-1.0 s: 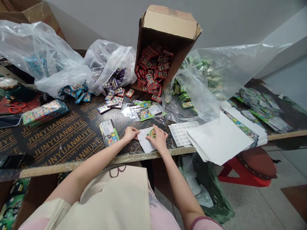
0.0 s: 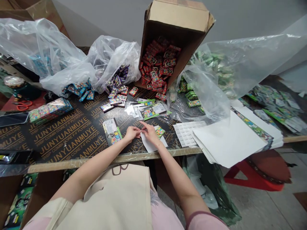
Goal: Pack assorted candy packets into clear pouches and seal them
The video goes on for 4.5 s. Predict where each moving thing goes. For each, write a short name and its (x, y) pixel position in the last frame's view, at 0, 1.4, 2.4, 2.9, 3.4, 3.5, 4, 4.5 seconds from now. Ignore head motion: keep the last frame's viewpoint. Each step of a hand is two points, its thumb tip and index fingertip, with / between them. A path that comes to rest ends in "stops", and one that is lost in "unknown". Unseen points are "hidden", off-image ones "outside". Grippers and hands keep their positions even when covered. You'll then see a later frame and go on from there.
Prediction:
clear printed pouch: (112, 132) (118, 139) (115, 142) (108, 134) (105, 136) (101, 136) (109, 145) (116, 147)
left hand: (144, 131)/(141, 132) (117, 126)/(118, 123) (120, 127)/(117, 128) (109, 120)/(106, 118) (107, 133)/(97, 120) (110, 135)/(100, 117) (116, 129)/(117, 129) (124, 133)/(126, 133)
right hand: (143, 130)/(139, 122) (144, 126)/(147, 116) (118, 126)/(113, 110) (126, 119)/(132, 109) (118, 124)/(127, 104) (112, 130)/(118, 107) (120, 127)/(122, 118) (128, 125)/(130, 125)

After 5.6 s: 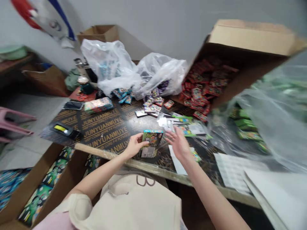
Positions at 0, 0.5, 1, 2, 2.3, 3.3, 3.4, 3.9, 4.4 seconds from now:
clear printed pouch: (151, 144) (97, 103) stops
clear printed pouch: hidden (189, 127) (183, 127) (142, 145) (145, 150) (153, 135) (153, 137) (155, 147) (156, 149)
left hand: (148, 140)/(148, 136) (104, 108)/(103, 102) unknown
right hand: (173, 128)/(171, 127) (163, 134)/(163, 133) (189, 136)/(180, 123) (153, 134)/(155, 126) (150, 148)/(150, 135) (152, 145)/(152, 138) (155, 141)/(156, 134) (166, 133)/(161, 133) (162, 140)/(161, 137)

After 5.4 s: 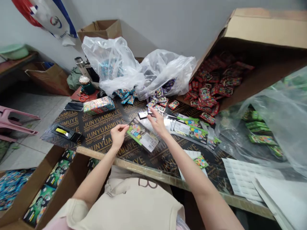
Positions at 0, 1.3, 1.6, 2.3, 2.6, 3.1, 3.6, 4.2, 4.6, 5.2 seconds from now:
clear printed pouch: (142, 135) (128, 144) (132, 146) (131, 147) (123, 145) (125, 144) (133, 141) (135, 145) (133, 144) (132, 144)
blue candy packet: hidden (155, 135) (154, 148) hidden hidden hidden hidden hidden hidden hidden
purple candy packet: (143, 114) (143, 114) (143, 114) (151, 121) (156, 132) (154, 137) (154, 139) hidden hidden hidden
red candy packet: (174, 105) (174, 105) (174, 105) (174, 105) (174, 105) (174, 105) (174, 105) (174, 102) (158, 133) (154, 146)
left hand: (129, 128)/(128, 128) (140, 151)/(145, 136) (143, 155)/(150, 135) (142, 154)/(149, 140) (135, 149)/(140, 137) (138, 149)/(142, 131) (144, 148)/(145, 125) (151, 155)/(153, 139) (159, 132)/(156, 133) (139, 153)/(145, 133)
right hand: (146, 117)/(147, 109) (152, 141)/(155, 131) (153, 155)/(152, 145) (148, 124)/(151, 117) (154, 131)/(157, 124) (151, 144)/(154, 127) (150, 148)/(155, 129) (169, 107)/(175, 96) (157, 144)/(167, 122) (153, 154)/(156, 136)

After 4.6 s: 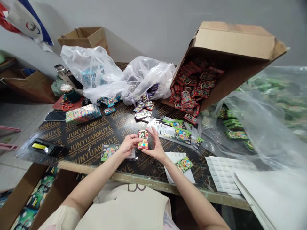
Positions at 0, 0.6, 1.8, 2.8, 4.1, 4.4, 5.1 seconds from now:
clear printed pouch: (118, 153) (118, 153) (127, 153) (124, 160) (144, 159) (145, 162) (146, 165)
red candy packet: (143, 139) (141, 152) hidden hidden hidden hidden hidden
left hand: (143, 138)/(141, 138) (127, 161)/(131, 139) (132, 161)/(144, 153) (151, 152)/(146, 143) (136, 145)/(141, 148) (139, 145)/(141, 144) (144, 148)/(144, 147)
right hand: (142, 151)/(151, 127) (140, 160)/(141, 141) unknown

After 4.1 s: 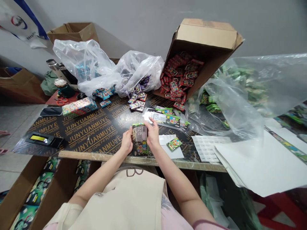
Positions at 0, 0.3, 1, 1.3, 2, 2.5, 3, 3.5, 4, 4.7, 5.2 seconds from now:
clear printed pouch: (140, 139) (140, 140) (147, 141) (159, 142) (165, 140) (161, 141) (158, 140) (144, 140) (149, 141) (131, 138) (142, 136)
left hand: (133, 127)/(137, 130) (135, 126)/(137, 126) (140, 127)/(140, 127) (142, 130)/(142, 131) (144, 133)/(142, 135) (147, 134)/(148, 137) (145, 133)/(148, 136) (142, 134)/(142, 135) (145, 134)/(144, 134) (132, 149)/(140, 140) (135, 127)/(136, 123)
right hand: (145, 122)/(149, 118) (150, 124)/(150, 119) (147, 127)/(148, 127) (151, 129)/(151, 130) (154, 134)/(150, 134) (172, 134)/(171, 133) (172, 133)/(171, 134) (142, 131)/(145, 132) (143, 130)/(146, 125) (174, 137)/(172, 139) (172, 129)/(172, 130)

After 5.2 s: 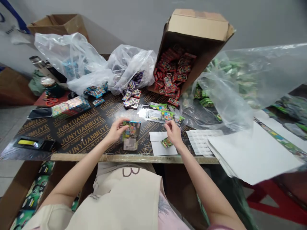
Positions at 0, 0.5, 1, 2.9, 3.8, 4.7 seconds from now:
clear printed pouch: (130, 135) (124, 142) (124, 142) (65, 104) stops
clear printed pouch: hidden hidden (158, 116) (161, 114) (124, 130) (120, 142)
left hand: (128, 126)/(129, 121) (131, 128)/(131, 129) (130, 129)/(130, 129) (84, 105)/(78, 94) unknown
right hand: (165, 124)/(165, 126) (131, 124)/(136, 125) (129, 125)/(135, 126) (158, 126)/(155, 110) (125, 133)/(120, 130) (126, 132)/(130, 123)

